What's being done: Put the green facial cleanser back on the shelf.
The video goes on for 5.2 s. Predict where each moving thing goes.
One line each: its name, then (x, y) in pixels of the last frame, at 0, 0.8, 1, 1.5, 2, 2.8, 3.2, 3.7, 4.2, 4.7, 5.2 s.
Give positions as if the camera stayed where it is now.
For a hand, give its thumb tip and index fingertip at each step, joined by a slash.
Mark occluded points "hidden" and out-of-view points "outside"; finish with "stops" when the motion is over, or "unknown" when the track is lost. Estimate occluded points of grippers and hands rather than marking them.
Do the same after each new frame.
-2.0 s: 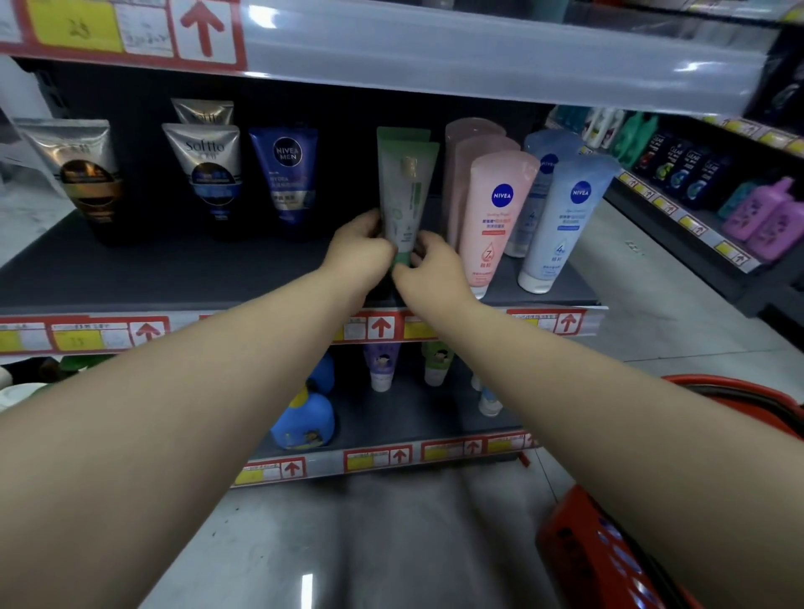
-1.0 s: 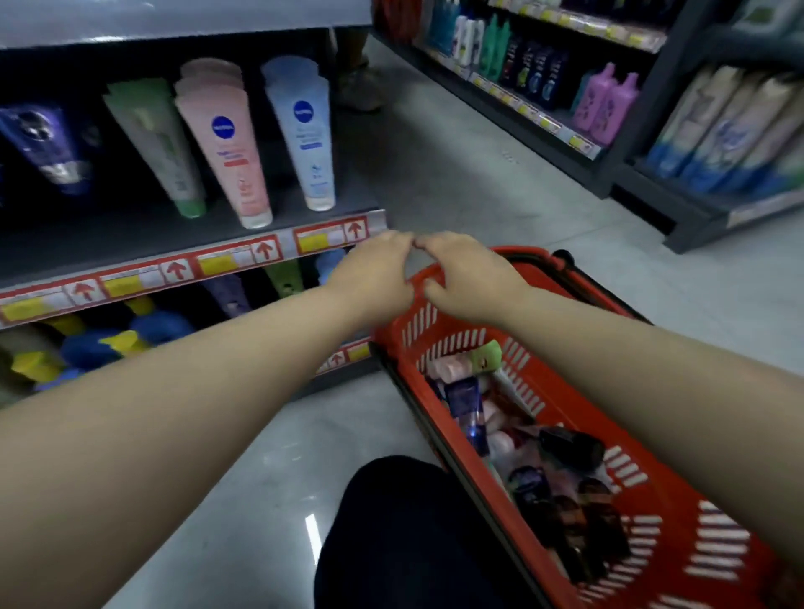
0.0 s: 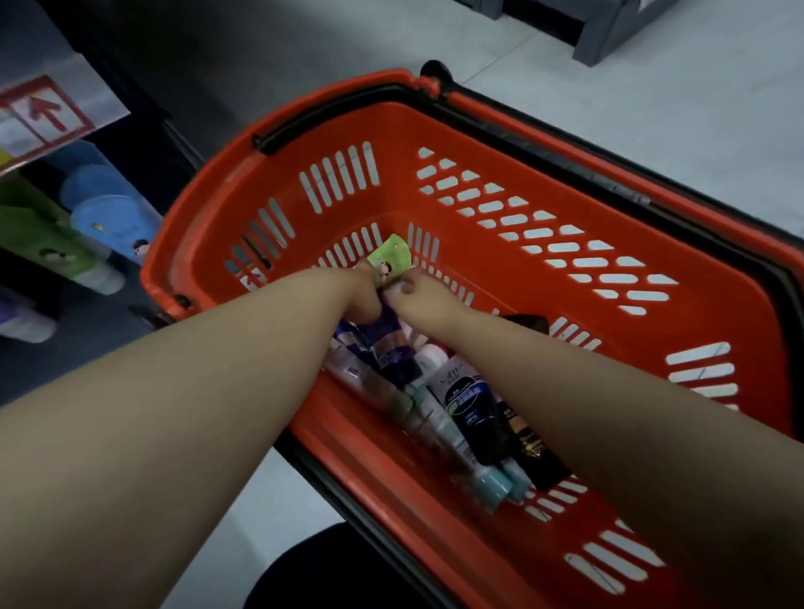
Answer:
bright green cartoon cleanser tube: (387, 264) (380, 243) (389, 227) (273, 165) outside outside outside (90, 279) (108, 275) (106, 288) (79, 297)
left hand: (363, 311)/(363, 259) (380, 242)/(378, 259) (383, 231)/(388, 241) (226, 148)/(244, 162) outside outside outside (51, 315)/(48, 306) (67, 310)/(64, 295) (71, 327)/(63, 305) (29, 342)/(36, 320)
right hand: (389, 299)/(392, 308) (355, 276)/(358, 264) (358, 261)/(364, 252) (231, 159)/(198, 170) outside outside outside (68, 304)/(90, 281) (100, 296)/(112, 275) (107, 314)/(120, 290) (88, 319)/(115, 291)

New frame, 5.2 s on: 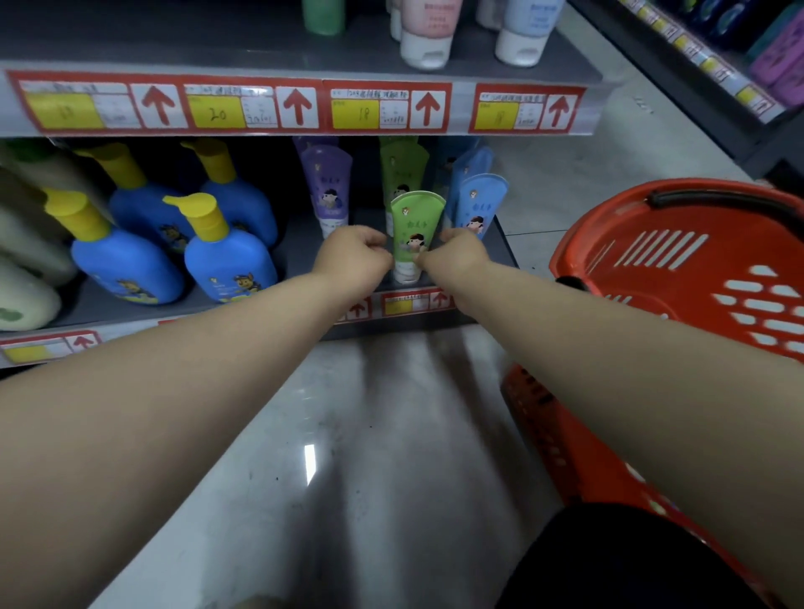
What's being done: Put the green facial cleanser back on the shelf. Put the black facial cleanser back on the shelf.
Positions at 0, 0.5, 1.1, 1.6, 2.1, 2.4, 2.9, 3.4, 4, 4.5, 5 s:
black and silver Softto tube with blue label: (712, 522) (712, 522) (712, 522) (715, 498) (784, 350) outside outside outside outside outside outside
left hand: (385, 249)/(385, 234) (595, 220)/(587, 198) (702, 436)/(691, 408) (681, 457)/(652, 434) (767, 326)/(755, 340) (786, 182)/(794, 212) outside outside outside outside outside
right hand: (411, 254)/(428, 241) (643, 239)/(636, 190) (722, 462)/(734, 453) (687, 487)/(686, 486) (783, 321)/(754, 335) (758, 186)/(723, 202) outside outside outside outside outside

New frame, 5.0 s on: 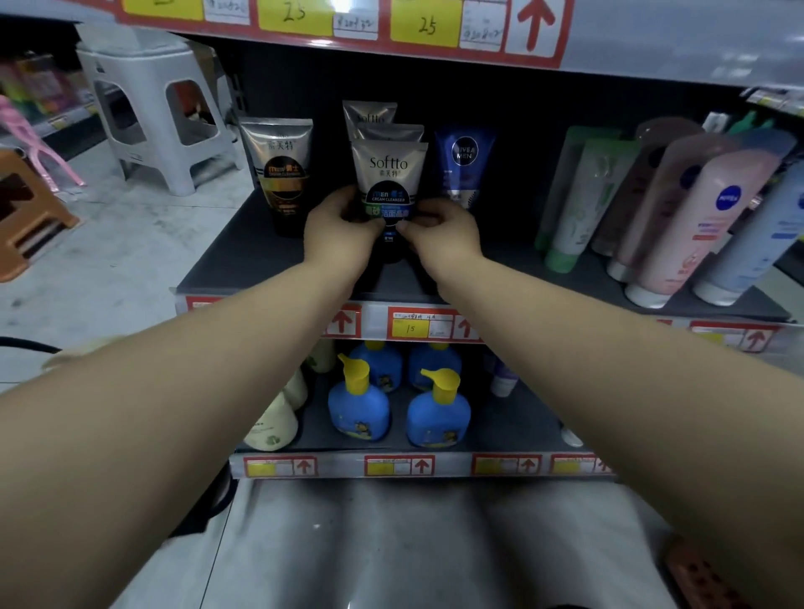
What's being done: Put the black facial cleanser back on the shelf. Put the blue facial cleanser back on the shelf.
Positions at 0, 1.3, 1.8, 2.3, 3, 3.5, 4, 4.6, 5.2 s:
blue Nivea Men cleanser tube: outside outside outside outside outside outside (487, 265) (474, 199) (470, 202)
left hand: (380, 219)/(361, 187) outside outside outside outside (792, 365)/(794, 353) (482, 276)/(474, 267) (451, 245)/(437, 197) (457, 260)/(455, 214)
right hand: (398, 225)/(415, 207) outside outside outside outside (792, 366)/(790, 360) (496, 278)/(479, 266) (484, 221)/(490, 198) (493, 221)/(507, 202)

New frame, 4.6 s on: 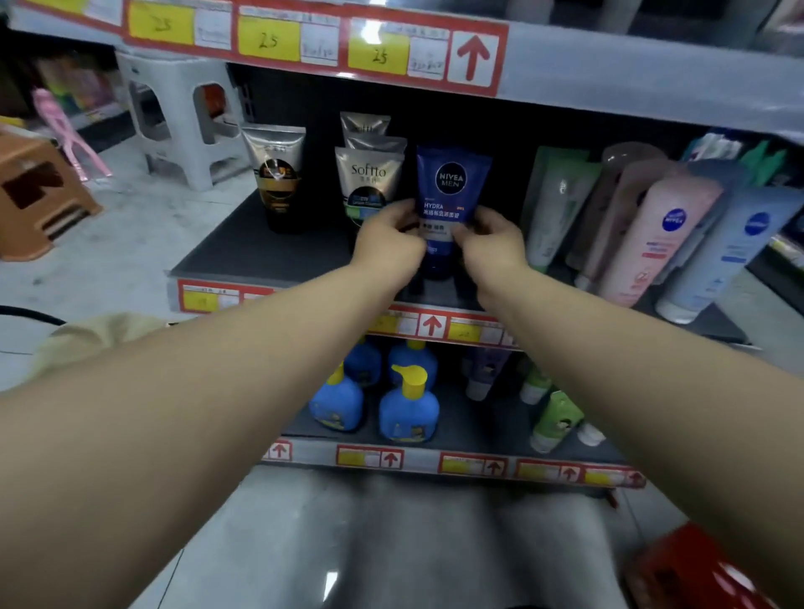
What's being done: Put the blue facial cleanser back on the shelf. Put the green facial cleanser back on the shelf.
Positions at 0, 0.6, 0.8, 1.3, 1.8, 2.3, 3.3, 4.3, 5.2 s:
white and pale green cleanser tube: outside outside outside outside outside outside outside outside (571, 237)
left hand: (420, 248)/(412, 203) (427, 262)/(431, 221) (445, 274)/(451, 228) (669, 368)/(666, 293) outside outside/(797, 583) outside (795, 367)/(780, 355) (549, 251)/(547, 222)
right hand: (454, 228)/(464, 208) (464, 229)/(482, 212) (486, 260)/(496, 215) (717, 378)/(692, 296) outside outside outside (775, 375)/(745, 374) (559, 249)/(556, 242)

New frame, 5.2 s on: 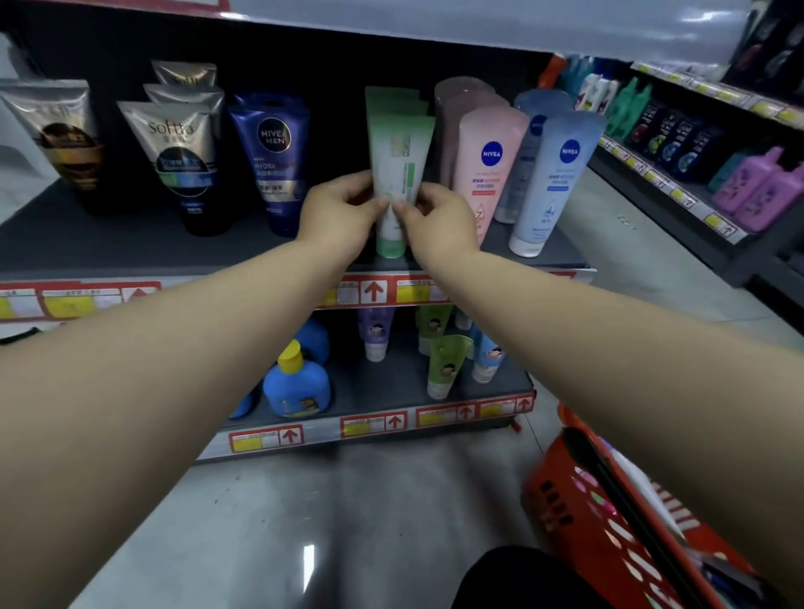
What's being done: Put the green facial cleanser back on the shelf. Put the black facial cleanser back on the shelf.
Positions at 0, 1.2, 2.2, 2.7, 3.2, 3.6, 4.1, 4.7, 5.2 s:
black and silver tube with gold label: outside outside outside outside outside (767, 528) (643, 395) (319, 322) (121, 218)
left hand: (386, 201)/(384, 170) (587, 357)/(595, 312) outside outside outside/(771, 590) (750, 510)/(731, 497) (637, 379)/(631, 376) (293, 299)/(300, 300) (85, 219)/(95, 198)
right hand: (397, 198)/(399, 191) (632, 391)/(620, 332) outside outside outside (789, 517)/(778, 516) (659, 374)/(621, 365) (340, 289)/(317, 299) (142, 226)/(146, 207)

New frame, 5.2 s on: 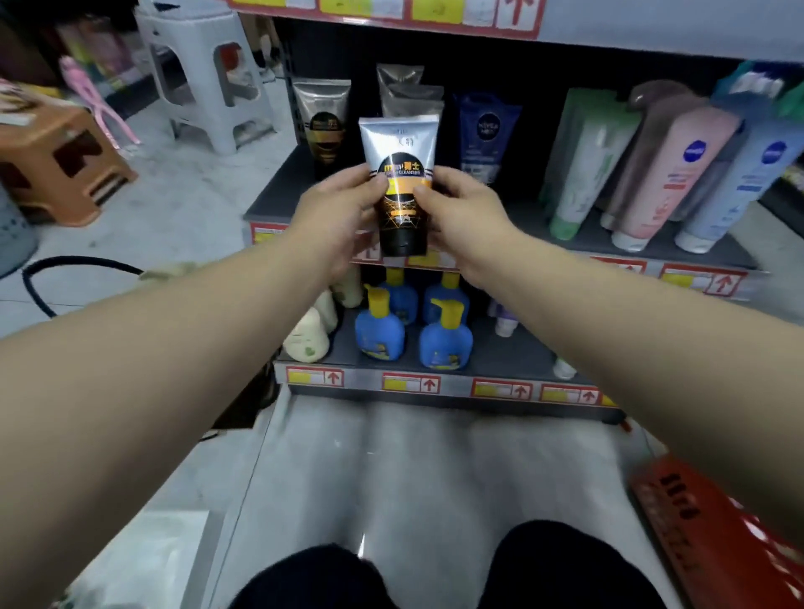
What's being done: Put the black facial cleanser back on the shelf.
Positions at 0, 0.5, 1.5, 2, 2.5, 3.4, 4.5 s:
black and silver tube with gold label: (401, 183) (328, 130) (310, 141) (316, 144) (316, 144) hidden hidden
left hand: (387, 182)/(382, 168) (311, 135)/(310, 119) (288, 188)/(307, 167) (374, 263)/(378, 188) (680, 337)/(668, 282) outside outside
right hand: (414, 190)/(410, 177) (327, 138)/(345, 127) (326, 187)/(336, 159) (431, 264)/(413, 200) (708, 370)/(681, 313) outside outside

